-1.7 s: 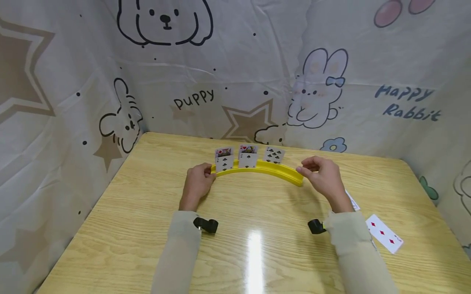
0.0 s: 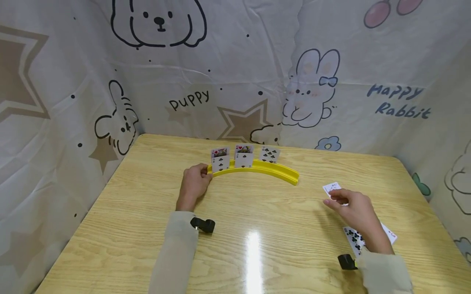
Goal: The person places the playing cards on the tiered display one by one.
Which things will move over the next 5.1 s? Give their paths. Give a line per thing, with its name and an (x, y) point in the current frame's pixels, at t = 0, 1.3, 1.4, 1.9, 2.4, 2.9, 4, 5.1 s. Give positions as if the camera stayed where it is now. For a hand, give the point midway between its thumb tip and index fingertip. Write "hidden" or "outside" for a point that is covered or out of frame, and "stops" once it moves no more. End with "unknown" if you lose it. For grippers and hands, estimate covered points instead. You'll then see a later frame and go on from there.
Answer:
ten of clubs playing card: (358, 243) (358, 243) (358, 243) (358, 243) (361, 244) (361, 244) (360, 241) (338, 208)
right hand: (323, 196) (349, 217) (350, 218) (354, 224) (354, 226) (355, 226) (356, 221) (344, 200)

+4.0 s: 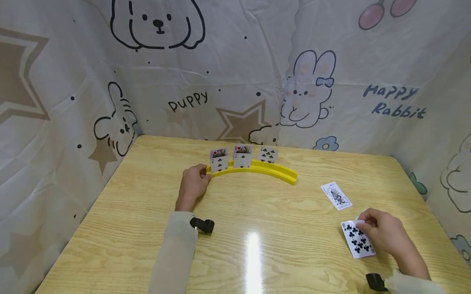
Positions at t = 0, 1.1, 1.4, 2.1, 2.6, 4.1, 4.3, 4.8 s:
ten of clubs playing card: (358, 239) (336, 207) (329, 200) (312, 190) (302, 183) (274, 165) (271, 164) (267, 163)
right hand: (354, 220) (341, 199) (334, 193) (318, 183) (309, 177) (280, 161) (278, 159) (274, 158)

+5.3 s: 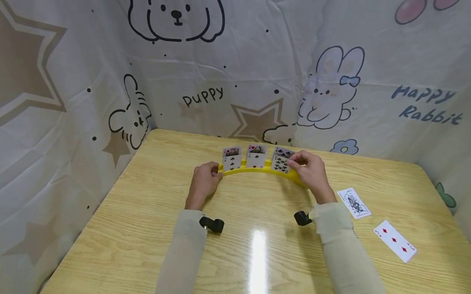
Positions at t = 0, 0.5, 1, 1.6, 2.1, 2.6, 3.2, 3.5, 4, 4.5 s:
right hand: (287, 161) (285, 162) (289, 163) (300, 167) (319, 173) (335, 178) (345, 185) (346, 189) (345, 191) (347, 195)

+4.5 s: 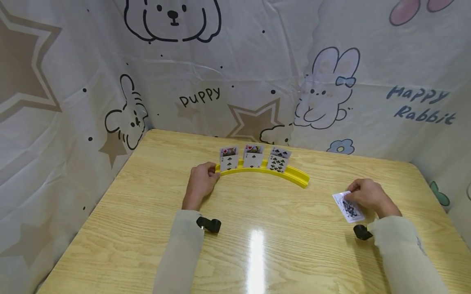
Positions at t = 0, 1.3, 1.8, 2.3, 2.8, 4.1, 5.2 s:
joker playing card: (349, 207) (355, 206) (352, 198) (344, 187) (333, 177) (310, 162) (302, 162)
right hand: (343, 194) (348, 191) (348, 183) (343, 174) (336, 166) (316, 155) (309, 156)

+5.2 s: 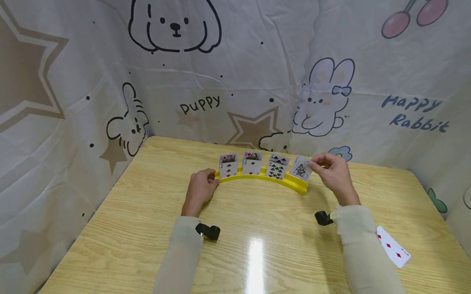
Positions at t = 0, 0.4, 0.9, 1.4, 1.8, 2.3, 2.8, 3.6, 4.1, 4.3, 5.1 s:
three of diamonds playing card: (391, 247) (391, 247) (391, 247) (391, 247) (391, 247) (391, 247) (391, 247) (391, 247) (391, 247) (391, 247) (401, 249)
right hand: (307, 162) (305, 164) (305, 168) (315, 173) (324, 177) (337, 186) (346, 194) (363, 209) (372, 219) (374, 222) (374, 228)

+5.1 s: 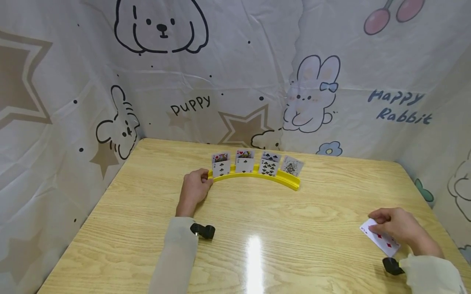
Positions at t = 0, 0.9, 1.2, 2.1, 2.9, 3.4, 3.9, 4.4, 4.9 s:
three of diamonds playing card: (380, 237) (379, 245) (377, 240) (372, 223) (353, 209) (340, 203) (327, 196) (314, 189) (302, 182)
right hand: (364, 220) (367, 224) (370, 219) (367, 203) (352, 191) (343, 186) (331, 181) (320, 176) (310, 172)

